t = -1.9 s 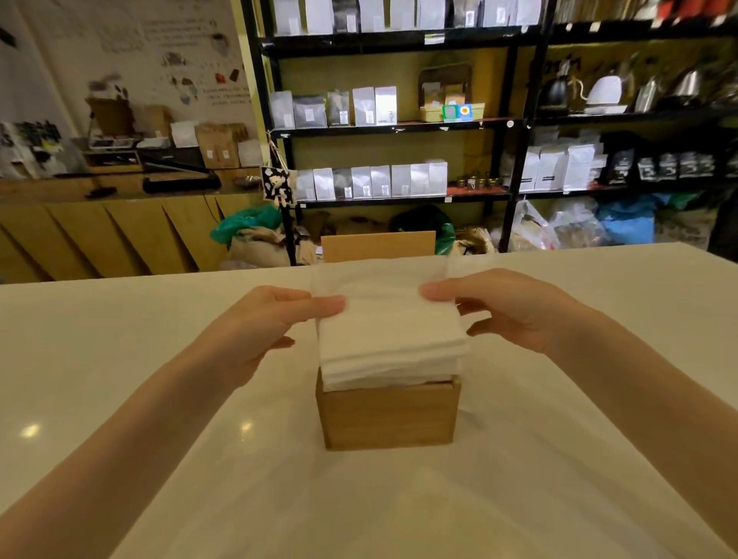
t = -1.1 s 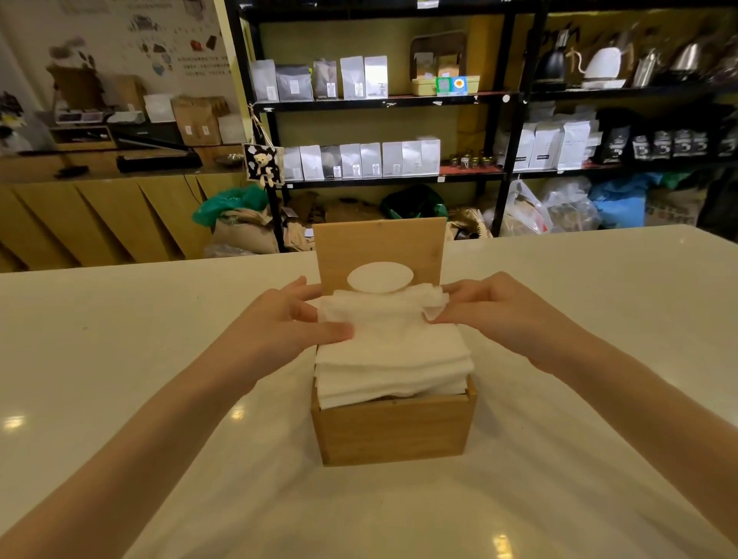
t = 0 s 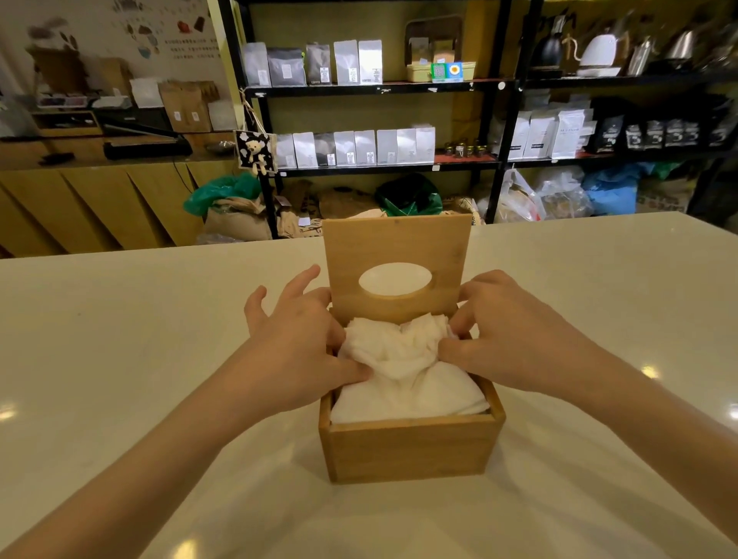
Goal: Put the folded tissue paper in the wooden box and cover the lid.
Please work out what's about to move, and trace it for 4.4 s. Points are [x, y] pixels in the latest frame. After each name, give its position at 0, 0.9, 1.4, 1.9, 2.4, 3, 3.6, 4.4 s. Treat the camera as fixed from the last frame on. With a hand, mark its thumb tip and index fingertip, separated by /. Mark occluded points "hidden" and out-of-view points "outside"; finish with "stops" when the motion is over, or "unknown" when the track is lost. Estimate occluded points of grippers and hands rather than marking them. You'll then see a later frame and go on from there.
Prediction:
left hand: [370, 361]/[354, 362] [380, 380]/[361, 392] [383, 384]/[382, 317] [382, 399]/[374, 322] [386, 386]/[378, 332] [382, 416]/[358, 355] [380, 380]/[371, 341] [390, 384]/[387, 348]
right hand: [433, 333]/[444, 346] [445, 358]/[448, 362] [427, 371]/[407, 327] [427, 377]/[430, 351] [436, 362]/[421, 345] [424, 399]/[444, 360] [425, 368]/[421, 334] [412, 378]/[400, 337]

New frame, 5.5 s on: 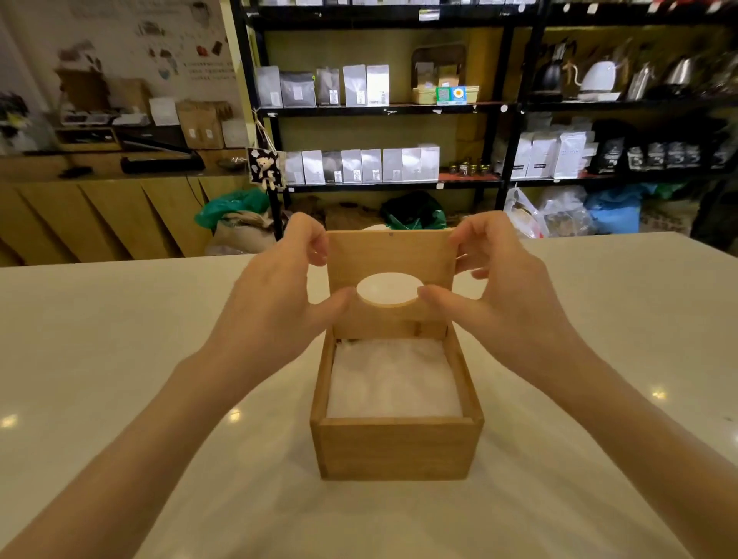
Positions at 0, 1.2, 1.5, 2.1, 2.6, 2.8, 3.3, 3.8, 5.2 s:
stack of folded white tissue paper: [393, 379] [393, 379] [393, 379] hidden hidden hidden hidden [382, 365] [383, 355]
wooden box lid with oval hole: [390, 285] [399, 364] [399, 369] stops
left hand: [361, 284]/[338, 242] [374, 408]/[378, 364] [357, 419]/[369, 371] [353, 415]/[355, 346] [349, 415]/[356, 349] [350, 415]/[359, 351] [352, 414]/[360, 355] [349, 414]/[357, 352] [354, 415]/[351, 333]
right hand: [411, 288]/[444, 234] [458, 396]/[428, 378] [450, 392]/[429, 380] [375, 364]/[361, 361] [363, 360]/[364, 366] [362, 359]/[358, 352] [366, 367]/[372, 375] [362, 365]/[362, 369] [380, 374]/[366, 340]

